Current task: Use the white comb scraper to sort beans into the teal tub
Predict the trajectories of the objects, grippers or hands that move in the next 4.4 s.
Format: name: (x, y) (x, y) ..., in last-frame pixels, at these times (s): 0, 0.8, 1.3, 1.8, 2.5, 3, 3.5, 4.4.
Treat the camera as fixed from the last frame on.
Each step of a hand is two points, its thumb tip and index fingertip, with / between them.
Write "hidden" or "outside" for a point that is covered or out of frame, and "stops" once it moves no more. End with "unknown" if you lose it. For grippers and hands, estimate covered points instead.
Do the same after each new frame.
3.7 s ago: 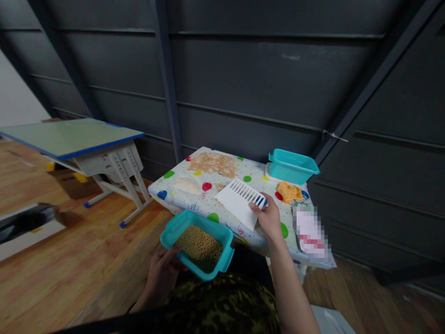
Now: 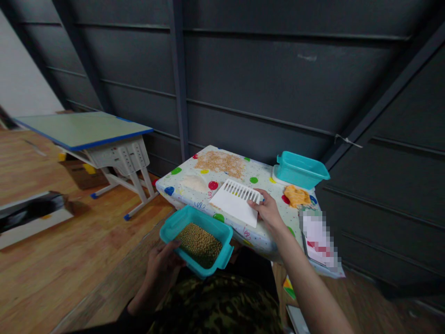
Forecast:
white comb scraper: (236, 201) (251, 186) (242, 194) (253, 210) (250, 216) (248, 214) (243, 200) (237, 178)
right hand: (248, 201)/(252, 191) (260, 187)/(265, 180) (254, 195)/(259, 186) (264, 210)/(270, 202) (263, 217)/(269, 208) (262, 216)/(268, 205) (254, 201)/(260, 192) (247, 180)/(252, 171)

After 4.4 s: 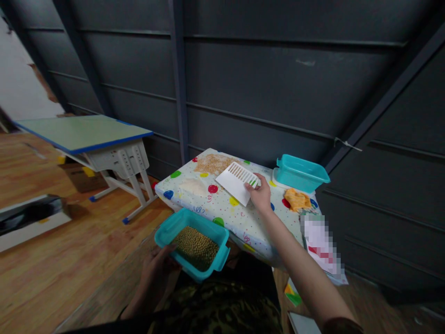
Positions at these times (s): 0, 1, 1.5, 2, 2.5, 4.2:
white comb scraper: (237, 182) (231, 185) (230, 187) (231, 186) (232, 190) (239, 182)

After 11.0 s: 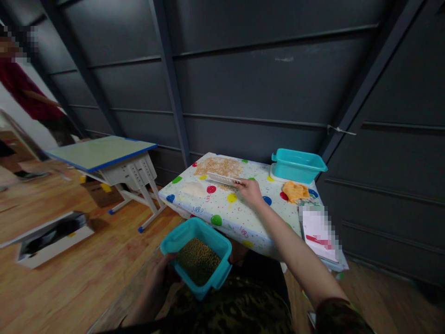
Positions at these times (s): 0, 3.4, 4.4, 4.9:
white comb scraper: (225, 181) (228, 193) (229, 199) (250, 208)
teal tub with beans: (196, 257) (196, 248) (203, 246) (207, 247)
left hand: (177, 250)/(173, 267) (180, 243)/(176, 257) (190, 243)/(186, 251) (192, 243)/(190, 254)
right hand: (234, 185)/(231, 186) (238, 195)/(248, 202) (240, 201)/(249, 210) (260, 214)/(261, 220)

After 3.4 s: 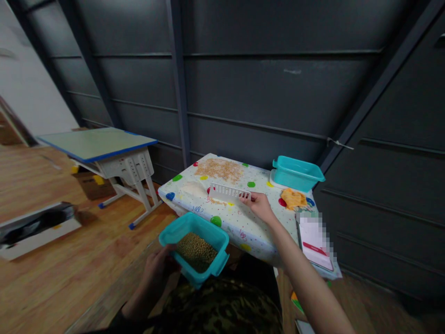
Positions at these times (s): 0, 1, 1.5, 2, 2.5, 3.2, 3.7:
white comb scraper: (229, 195) (231, 201) (252, 212) (255, 222) (248, 226) (247, 219) (240, 216)
teal tub with beans: (194, 248) (202, 246) (205, 247) (204, 248) (204, 247) (198, 244) (195, 242)
left hand: (178, 242)/(173, 256) (189, 243)/(184, 251) (191, 243)/(187, 254) (189, 243)/(185, 254) (189, 243)/(185, 252) (183, 239)/(180, 247) (181, 237)/(178, 247)
right hand: (240, 198)/(249, 205) (242, 204)/(249, 214) (262, 219)/(262, 224) (263, 224)/(274, 215) (257, 229)/(268, 218) (255, 220)/(266, 211) (247, 218)/(257, 207)

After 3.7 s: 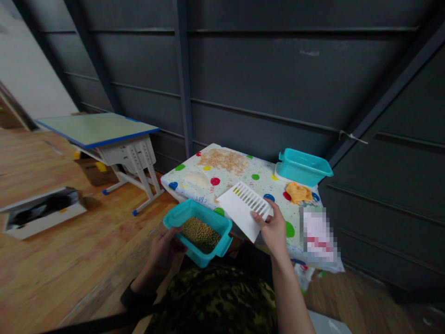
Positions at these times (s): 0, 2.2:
white comb scraper: (244, 208) (252, 187)
right hand: (252, 211)/(262, 200) (260, 191)/(266, 180)

